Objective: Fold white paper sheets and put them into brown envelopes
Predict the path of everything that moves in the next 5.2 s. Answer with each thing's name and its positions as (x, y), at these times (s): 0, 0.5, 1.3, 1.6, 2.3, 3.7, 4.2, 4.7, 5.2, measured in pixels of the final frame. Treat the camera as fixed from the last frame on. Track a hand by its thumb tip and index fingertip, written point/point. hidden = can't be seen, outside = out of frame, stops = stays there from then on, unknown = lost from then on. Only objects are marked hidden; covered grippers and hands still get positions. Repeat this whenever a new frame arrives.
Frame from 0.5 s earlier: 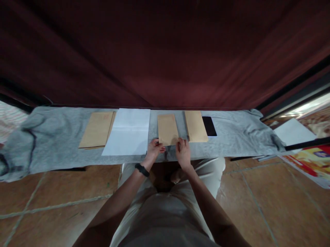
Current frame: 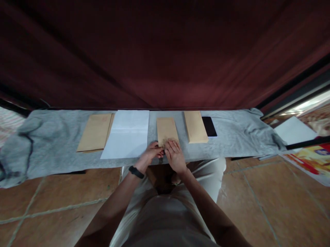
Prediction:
left hand: (166, 148)/(163, 146) (162, 148)/(160, 143) (169, 161)/(166, 150) (174, 160)/(173, 150) (167, 154)/(169, 148) (165, 143)/(160, 143) (161, 148)/(161, 146) (167, 157)/(167, 148) (168, 157)/(169, 148)
right hand: (166, 152)/(165, 143) (164, 157)/(163, 148) (174, 157)/(173, 147) (174, 158)/(172, 149) (180, 152)/(177, 147) (177, 145)/(176, 139) (168, 154)/(166, 146) (170, 155)/(168, 146) (175, 154)/(174, 146)

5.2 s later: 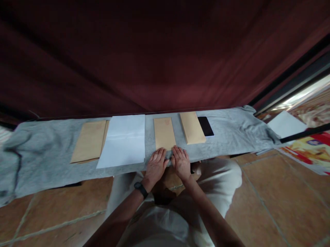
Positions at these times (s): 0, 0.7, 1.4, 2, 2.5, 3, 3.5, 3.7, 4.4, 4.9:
left hand: (167, 161)/(167, 151) (165, 161)/(163, 151) (167, 161)/(163, 151) (167, 160)/(166, 151) (163, 161)/(161, 151) (166, 161)/(165, 151) (163, 162)/(159, 151) (163, 162)/(160, 150) (164, 162)/(160, 152) (159, 155)/(160, 149)
right hand: (173, 157)/(172, 149) (173, 156)/(169, 149) (172, 159)/(171, 149) (171, 160)/(168, 151) (173, 157)/(174, 148) (169, 160)/(167, 151) (172, 159)/(174, 147) (172, 158)/(175, 145) (170, 161)/(169, 149) (176, 151)/(176, 145)

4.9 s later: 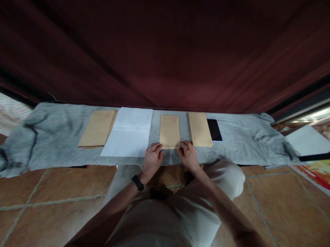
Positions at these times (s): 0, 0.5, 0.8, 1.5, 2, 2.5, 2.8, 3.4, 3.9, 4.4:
brown envelope: (170, 131) (170, 130) (170, 130) (169, 121) (180, 126) (174, 127) (173, 130) (174, 126) (184, 121) (195, 117)
left hand: (162, 151)/(163, 146) (163, 148)/(163, 141) (165, 146)/(158, 136) (168, 141)/(167, 139) (177, 146)/(177, 142) (172, 144)/(170, 141) (171, 145)/(169, 143) (166, 148)/(170, 138) (170, 148)/(180, 137) (182, 147)/(188, 135)
right hand: (179, 150)/(180, 144) (177, 145)/(180, 143) (177, 145)/(178, 144) (178, 146)/(179, 138) (175, 151)/(175, 148) (178, 143)/(177, 146) (180, 142)/(180, 146) (180, 144)/(183, 145) (192, 141)/(194, 141) (202, 139)/(203, 139)

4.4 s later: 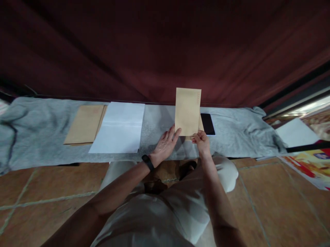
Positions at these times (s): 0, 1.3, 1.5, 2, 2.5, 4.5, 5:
brown envelope: (188, 112) (195, 121) (194, 122) (193, 122) stops
left hand: (174, 142)/(180, 130) (191, 136)/(190, 130) (188, 136)/(188, 130) stops

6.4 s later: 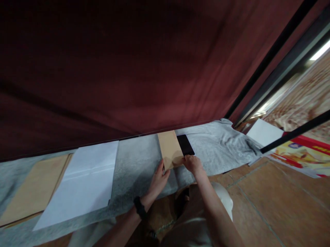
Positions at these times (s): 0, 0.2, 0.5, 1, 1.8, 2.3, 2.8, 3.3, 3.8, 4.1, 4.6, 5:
white paper sheet: (84, 178) (84, 178) (84, 178) (84, 178) (84, 178) (84, 178) (84, 178) (93, 177) (92, 175) (91, 175) stops
left hand: (169, 170)/(166, 159) (166, 158)/(165, 147) (173, 146)/(174, 138) (176, 144)/(177, 137) (151, 184)/(153, 169) (108, 205)/(98, 191) (88, 177)/(76, 169) (89, 170)/(73, 163) (88, 167)/(72, 162) (98, 171)/(96, 160) (94, 169)/(97, 163) (87, 169)/(94, 166)
right hand: (184, 159)/(186, 160) (184, 159)/(186, 161) (183, 159)/(185, 160) (183, 159)/(184, 161) (187, 156)/(190, 163) (148, 180)/(145, 176) (145, 188)/(140, 181) stops

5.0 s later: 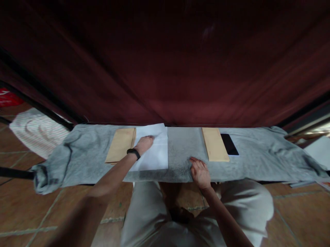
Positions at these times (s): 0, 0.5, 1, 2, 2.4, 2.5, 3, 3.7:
white paper sheet: (151, 145) (161, 140) (187, 163) (186, 159) (186, 156) (186, 156) (190, 156) (188, 153)
left hand: (150, 141)/(152, 140) (162, 152)/(166, 148) (184, 182)/(186, 173) (172, 162)/(169, 163) (173, 160)/(164, 148) (174, 161)/(164, 146) (178, 176)/(183, 176) (183, 177)/(188, 176)
right hand: (194, 167)/(188, 160) (197, 161)/(193, 158) (201, 166)/(200, 168) (206, 158)/(205, 161) (205, 157)/(206, 158) (205, 158)/(206, 158) (209, 150)/(207, 151) (194, 145)/(192, 137)

